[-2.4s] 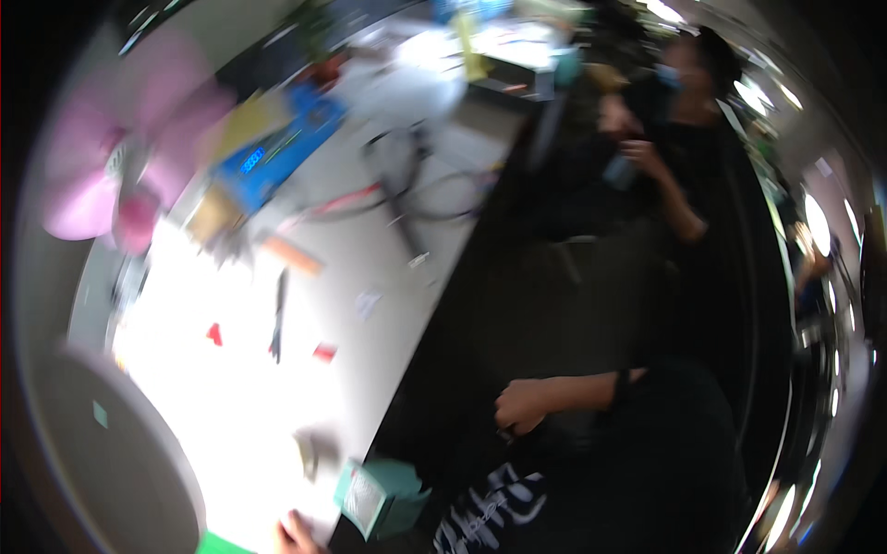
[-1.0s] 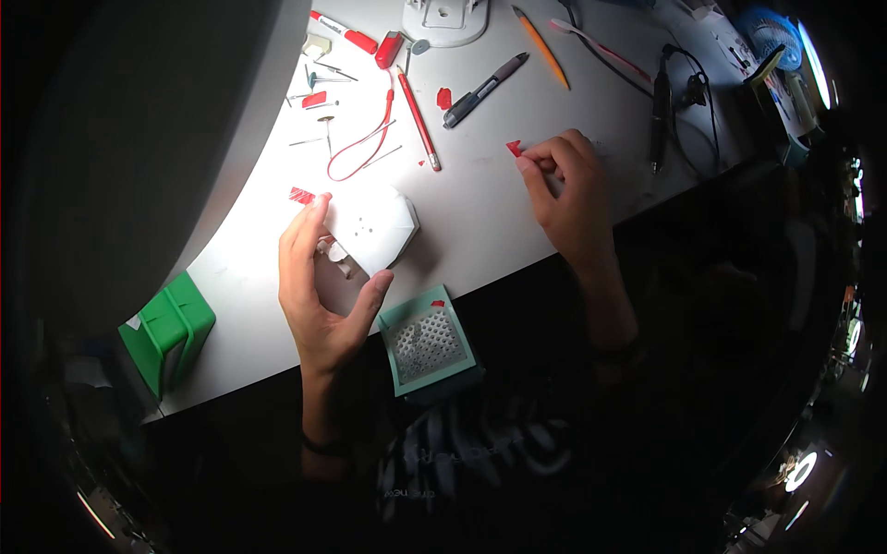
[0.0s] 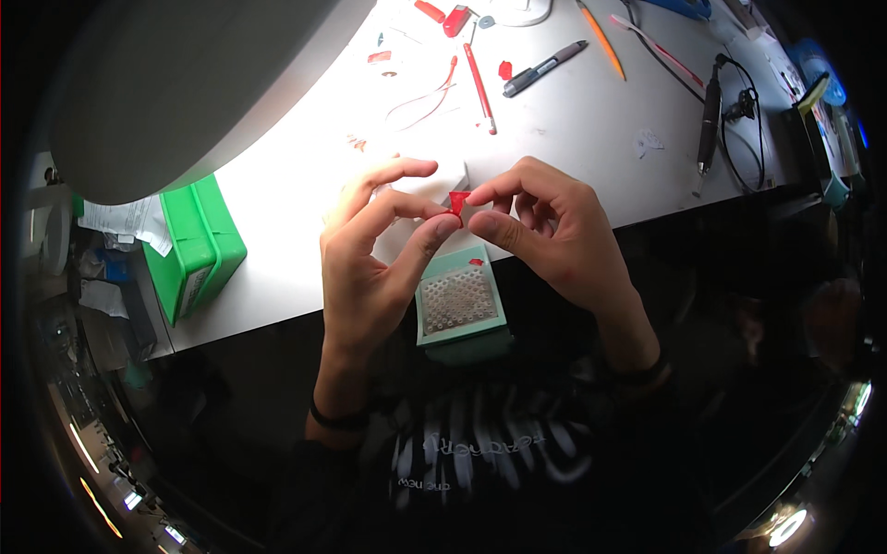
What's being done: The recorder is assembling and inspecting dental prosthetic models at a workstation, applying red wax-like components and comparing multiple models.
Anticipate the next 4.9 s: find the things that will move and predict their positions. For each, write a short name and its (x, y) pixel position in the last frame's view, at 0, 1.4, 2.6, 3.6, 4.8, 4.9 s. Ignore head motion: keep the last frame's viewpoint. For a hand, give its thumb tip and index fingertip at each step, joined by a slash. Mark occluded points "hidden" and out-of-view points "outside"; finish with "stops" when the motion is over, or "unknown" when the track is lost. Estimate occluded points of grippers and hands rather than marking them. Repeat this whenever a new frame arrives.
white hinged dental model: (427, 187) (427, 187) (422, 182) (400, 181) (390, 192) (393, 194)
red articulating paper strip: (457, 204) (476, 219) (458, 179) (399, 185) hidden hidden
left hand: (452, 226)/(443, 217) (456, 227)/(433, 151) (430, 219)/(395, 131) (412, 208)/(403, 150) (384, 193)/(380, 145) (396, 191)/(369, 133)
right hand: (475, 219)/(481, 213) (495, 248)/(492, 234) (501, 181)/(500, 198) (452, 188)/(459, 205) (425, 185)/(432, 192) (425, 181)/(430, 190)

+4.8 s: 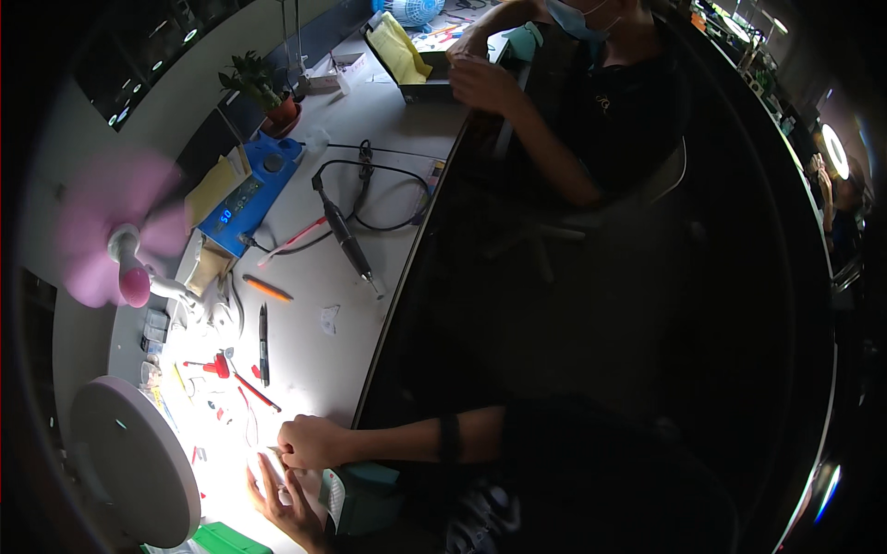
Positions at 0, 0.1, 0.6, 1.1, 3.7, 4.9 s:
red articulating paper strip: hidden hidden (270, 423) hidden (288, 405) (286, 406)
pink toothbrush: (292, 240) (292, 240) (292, 240) (292, 240) (292, 240) (224, 370)
left hand: (284, 476)/(258, 458) (284, 472)/(247, 458) (286, 503)/(233, 487) (291, 510)/(248, 492) (328, 504)/(268, 498) (323, 491)/(273, 471)
right hand: (289, 458)/(298, 456) (288, 457)/(297, 456) (278, 419)/(281, 418) (287, 438)/(274, 436) (290, 413)/(269, 410) (248, 350)/(246, 347)

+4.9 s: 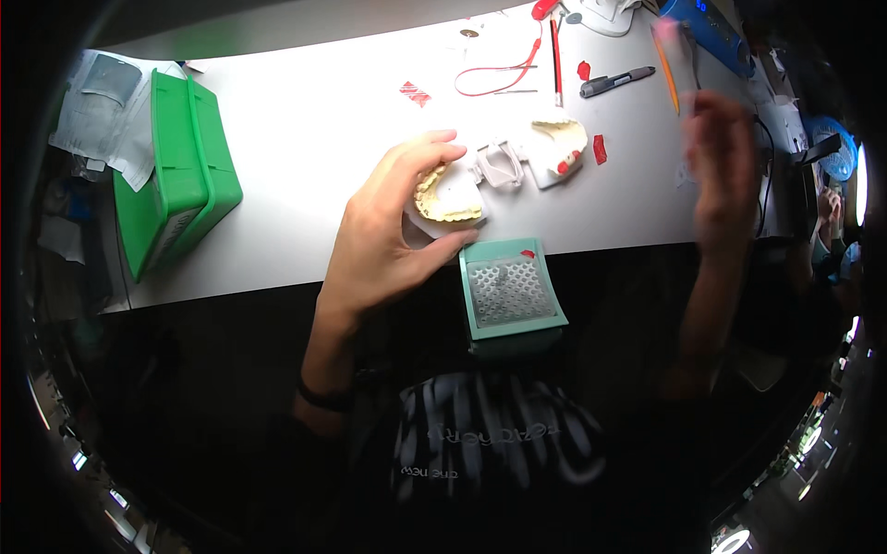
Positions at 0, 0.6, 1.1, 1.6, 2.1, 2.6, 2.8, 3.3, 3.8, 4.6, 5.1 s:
white hinged dental model: (496, 169) (487, 170) (490, 171) (489, 170) (490, 168) (487, 166) (490, 167) (488, 166) (485, 164) (467, 178) (498, 182)
pink toothbrush: (679, 76) (518, 227) (509, 231) (520, 226) (527, 214) (506, 232) (508, 232) (507, 238) (662, 126) (719, 150) (719, 150)
left hand: (467, 240)/(469, 151) (472, 228)/(450, 152) (472, 225)/(449, 151) (470, 225)/(448, 151) (472, 224)/(445, 147) (472, 227)/(445, 148) (472, 226)/(447, 146) (468, 226)/(446, 149) (469, 226)/(433, 136) (386, 154)/(415, 175) (515, 236)/(467, 134)
right hand: (703, 117)/(684, 99) (552, 237)/(542, 228) (554, 238)/(538, 229) (553, 236)/(541, 229) (560, 234)/(550, 226) (552, 245)/(541, 235) (562, 241)/(550, 228) (551, 253)/(540, 240) (672, 173)/(667, 150) (497, 241)/(517, 134) (478, 227)/(542, 119)

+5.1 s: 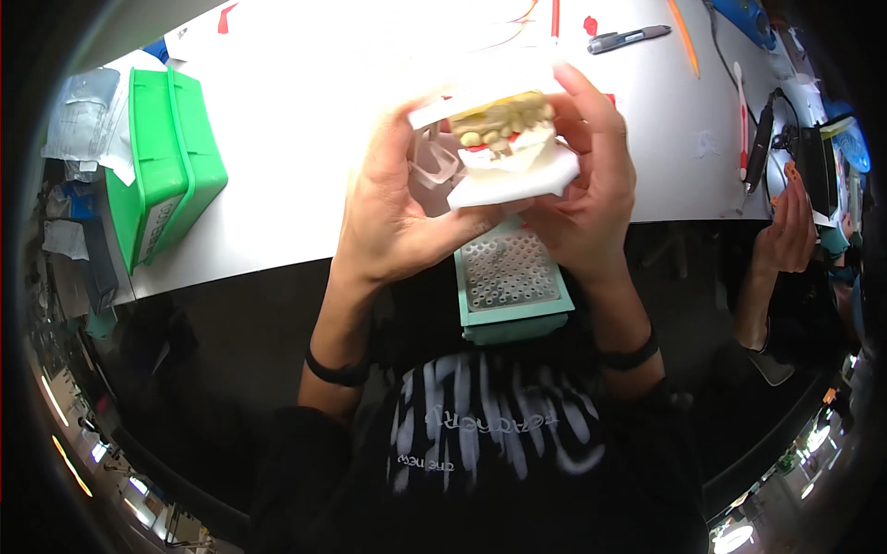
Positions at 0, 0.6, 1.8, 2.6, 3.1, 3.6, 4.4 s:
white hinged dental model: (495, 143) (477, 155) (410, 125) (433, 123) (438, 125) (437, 120) (436, 132)
small white dental crown: hidden hidden (740, 170) (756, 181) (767, 189) (769, 200) (494, 135)
left hand: (517, 205)/(456, 91) (478, 223)/(437, 85) (401, 164)/(359, 96) (414, 161)/(424, 79) (423, 162)/(433, 77) (421, 161)/(430, 78) (435, 143)/(405, 78)
right hand: (473, 196)/(542, 70) (474, 198)/(521, 93) (492, 154)/(501, 117) (743, 177)/(744, 153) (766, 186)/(773, 177) (759, 198)/(775, 193) (511, 141)/(509, 128)

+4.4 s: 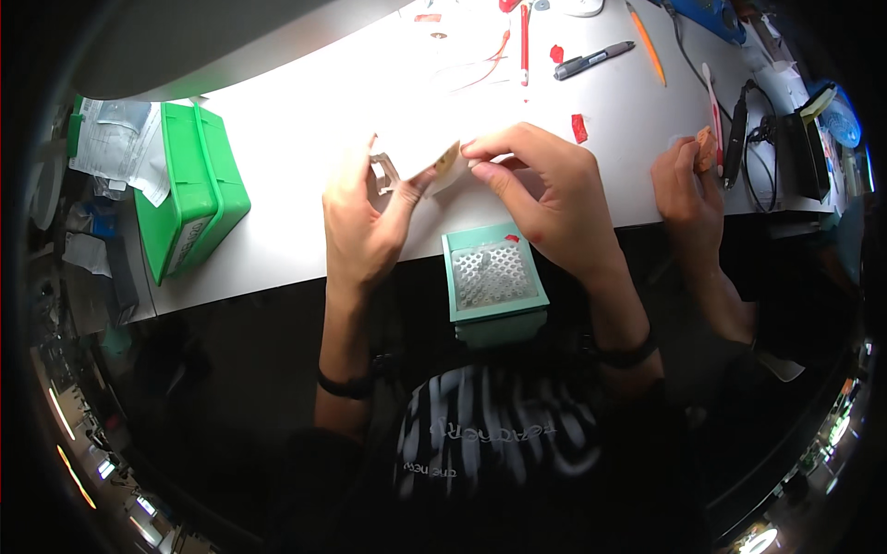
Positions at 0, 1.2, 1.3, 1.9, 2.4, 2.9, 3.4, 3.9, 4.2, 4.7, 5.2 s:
white hinged dental model: (423, 163) (423, 177) (425, 177) (409, 182) (391, 185) (355, 191) (327, 205) (353, 201) (425, 184) stops
small white dental crown: (470, 162) (448, 217) (449, 218) hidden hidden hidden hidden hidden (528, 210) (468, 207) hidden
left hand: (422, 173)/(395, 119) (380, 149)/(424, 131) (380, 148)/(423, 132) (356, 152)/(404, 137) (340, 157)/(362, 128) (315, 170)/(322, 139) (309, 215)/(313, 193) (308, 180)/(311, 145) (376, 158)/(375, 118) (384, 153)/(416, 131) (385, 153)/(421, 130)
right hand: (484, 166)/(481, 155) (467, 214)/(463, 203) (466, 217)/(464, 205) (465, 197)/(463, 188) (812, 216)/(814, 215) (813, 203)/(813, 204) (823, 203)/(823, 207) (748, 178)/(749, 166) (544, 209)/(535, 196) (478, 208)/(474, 206) (481, 237)/(470, 206)

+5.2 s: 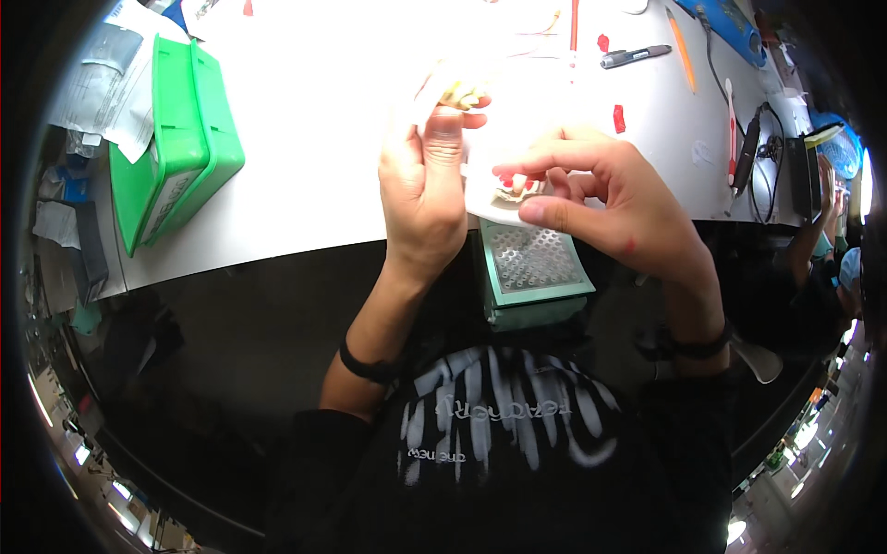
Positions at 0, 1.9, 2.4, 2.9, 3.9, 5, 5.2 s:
white hinged dental model: (478, 150) (594, 88) (685, 90) (806, 125) (839, 212) (836, 207) (830, 201)
left hand: (444, 107)/(475, 90) (576, 63)/(565, 39) (695, 132)/outside (341, 154)/(338, 107) (312, 159)/(321, 131) (310, 173)/(297, 132) (303, 174)/(293, 133)
right hand: (531, 214)/(517, 180) (603, 144)/(632, 83) (629, 168)/(719, 88) (811, 167)/(796, 128) (837, 258)/(832, 198) (833, 250)/(829, 193) (829, 246)/(823, 186)

